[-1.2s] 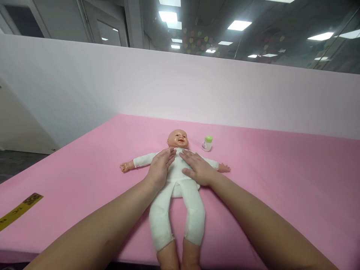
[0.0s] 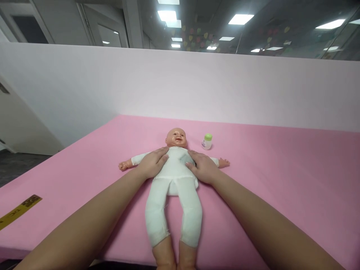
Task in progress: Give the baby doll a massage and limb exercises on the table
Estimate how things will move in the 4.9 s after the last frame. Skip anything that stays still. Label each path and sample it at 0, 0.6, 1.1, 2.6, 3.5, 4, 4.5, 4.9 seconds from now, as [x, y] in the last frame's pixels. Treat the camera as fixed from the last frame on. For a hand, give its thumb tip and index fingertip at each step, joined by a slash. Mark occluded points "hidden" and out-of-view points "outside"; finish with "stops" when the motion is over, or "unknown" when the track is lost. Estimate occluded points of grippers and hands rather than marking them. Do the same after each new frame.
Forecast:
left hand: [169, 157]/[171, 148] [170, 156]/[172, 151] [172, 158]/[175, 150] [177, 161]/[179, 151] [169, 154]/[171, 148] [168, 155]/[169, 150] unknown
right hand: [186, 163]/[187, 151] [171, 207]/[160, 190] [183, 163]/[184, 150] [190, 159]/[192, 153] [175, 180]/[166, 172] [190, 158]/[187, 151] stops

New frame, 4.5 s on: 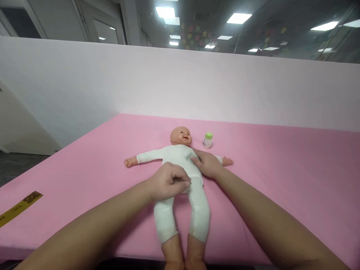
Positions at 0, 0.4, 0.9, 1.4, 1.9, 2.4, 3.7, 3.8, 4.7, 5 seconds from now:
right hand: [192, 157]/[190, 150] [191, 158]/[190, 150] [189, 182]/[180, 177] [185, 165]/[183, 152] [191, 159]/[191, 151] unknown

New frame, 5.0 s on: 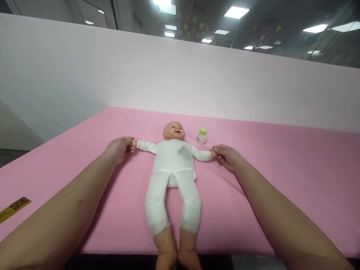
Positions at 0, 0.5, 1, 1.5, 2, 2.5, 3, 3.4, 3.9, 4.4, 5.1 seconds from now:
left hand: [133, 141]/[133, 139] [133, 142]/[133, 139] [133, 140]/[134, 139] [133, 143]/[132, 140] [131, 141]/[131, 142] [127, 145]/[128, 140] [126, 141]/[127, 141] [123, 144]/[125, 140] stops
right hand: [215, 149]/[215, 150] [216, 152]/[214, 149] [216, 148]/[217, 153] [217, 151]/[217, 150] [215, 148]/[215, 150] [219, 148]/[218, 146] [219, 146]/[220, 147] [223, 145]/[222, 146] [225, 149]/[225, 146] [221, 146]/[223, 148] [223, 143]/[221, 145]

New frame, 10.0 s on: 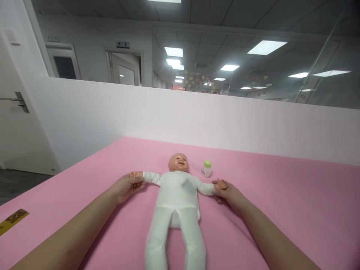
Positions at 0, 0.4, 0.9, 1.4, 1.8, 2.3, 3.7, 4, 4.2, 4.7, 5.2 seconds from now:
left hand: [144, 177]/[145, 173] [150, 171]/[146, 171] [172, 190]/[178, 180] [156, 171]/[155, 168] [146, 172]/[144, 171] [161, 177]/[162, 172] [148, 170]/[149, 171] [155, 171]/[153, 168] [165, 181]/[166, 173] [167, 190]/[172, 177] [153, 170]/[153, 170]
right hand: [214, 190]/[213, 183] [213, 178]/[217, 171] [191, 194]/[180, 186] [204, 176]/[205, 168] [215, 179]/[217, 176] [200, 181]/[202, 170] [212, 178]/[212, 176] [207, 176]/[210, 171] [198, 189]/[195, 178] [194, 197]/[184, 188] [212, 174]/[213, 171]

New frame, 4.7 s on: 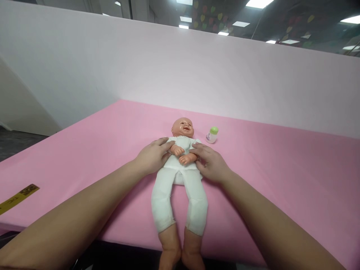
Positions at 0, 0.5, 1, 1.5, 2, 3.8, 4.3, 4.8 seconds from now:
left hand: [171, 153]/[175, 142] [155, 134]/[155, 134] [152, 132]/[152, 132] [170, 150]/[175, 141] [166, 142]/[167, 133] [157, 135]/[156, 133] [150, 134]/[149, 133] [167, 142]/[166, 139]
right hand: [198, 161]/[189, 152] [218, 140]/[219, 138] [218, 143]/[223, 136] [199, 159]/[189, 154] [202, 152]/[201, 145] [212, 144]/[215, 136] [220, 143]/[223, 140] [201, 155]/[197, 145]

